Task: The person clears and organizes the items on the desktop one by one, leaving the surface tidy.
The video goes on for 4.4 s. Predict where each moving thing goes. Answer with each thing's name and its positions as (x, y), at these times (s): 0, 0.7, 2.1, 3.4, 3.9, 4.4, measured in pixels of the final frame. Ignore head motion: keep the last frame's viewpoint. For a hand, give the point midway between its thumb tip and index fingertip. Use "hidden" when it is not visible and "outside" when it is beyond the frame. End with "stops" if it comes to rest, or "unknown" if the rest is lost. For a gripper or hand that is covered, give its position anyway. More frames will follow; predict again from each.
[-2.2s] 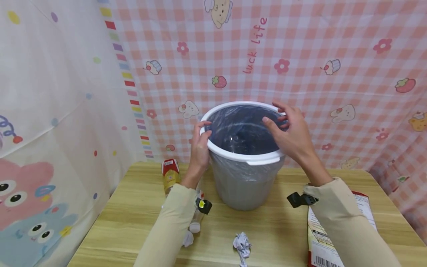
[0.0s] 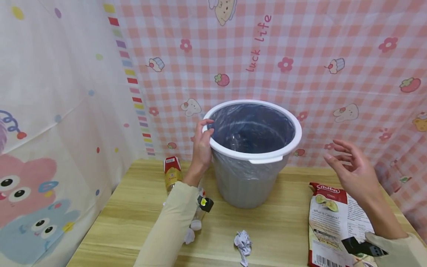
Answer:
red and cream chip bag: (342, 227) (342, 227) (342, 227) hidden (341, 214) (339, 213)
right hand: (323, 147) (335, 172) (355, 212) unknown

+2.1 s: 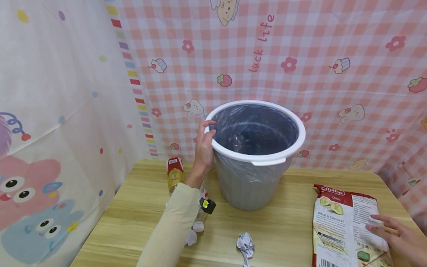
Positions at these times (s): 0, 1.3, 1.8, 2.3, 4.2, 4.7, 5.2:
red and cream chip bag: (348, 230) hidden (333, 221) (335, 219) (329, 214) (331, 212) (331, 209)

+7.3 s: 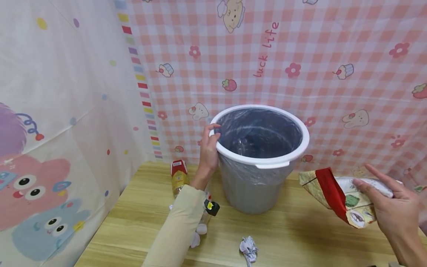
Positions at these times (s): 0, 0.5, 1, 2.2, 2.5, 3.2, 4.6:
red and cream chip bag: (348, 196) (355, 188) (365, 178) (367, 153) (363, 147) (344, 131) (301, 119)
right hand: (354, 172) (363, 164) (376, 153) (386, 127) (382, 121) (361, 106) (312, 89)

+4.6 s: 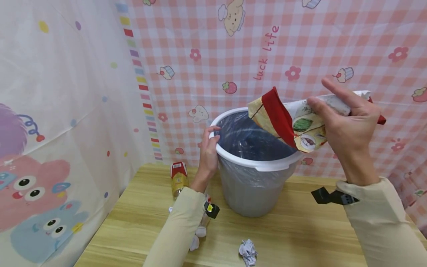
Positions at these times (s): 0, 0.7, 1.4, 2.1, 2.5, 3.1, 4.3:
red and cream chip bag: (300, 122) (276, 122) (263, 133) (259, 142) stops
left hand: (217, 133) (211, 126) stops
right hand: (312, 92) (289, 94) (271, 104) (262, 114) stops

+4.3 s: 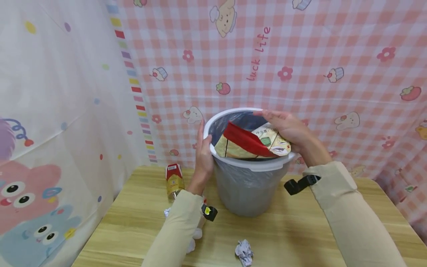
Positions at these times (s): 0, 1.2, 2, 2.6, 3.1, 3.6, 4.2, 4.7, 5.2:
red and cream chip bag: (254, 142) (243, 142) (254, 148) stops
right hand: (254, 115) (260, 125) (264, 115) (272, 114) (289, 123) (296, 148) (278, 185) (256, 209) (240, 232)

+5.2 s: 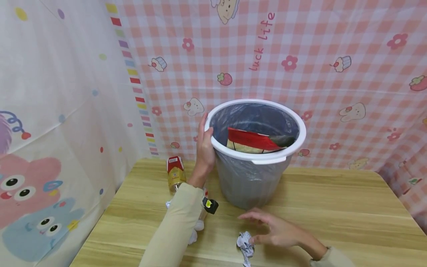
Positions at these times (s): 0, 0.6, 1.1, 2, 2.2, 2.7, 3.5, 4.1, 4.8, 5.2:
crumpled white paper: (246, 245) (245, 243) (244, 243) (243, 243) (243, 243) (242, 238) (249, 230) (258, 216) (272, 190) (274, 169)
right hand: (242, 225) (235, 236) (236, 232) (237, 231) (237, 229) (237, 224) (244, 217) (254, 203) (270, 180) (274, 160)

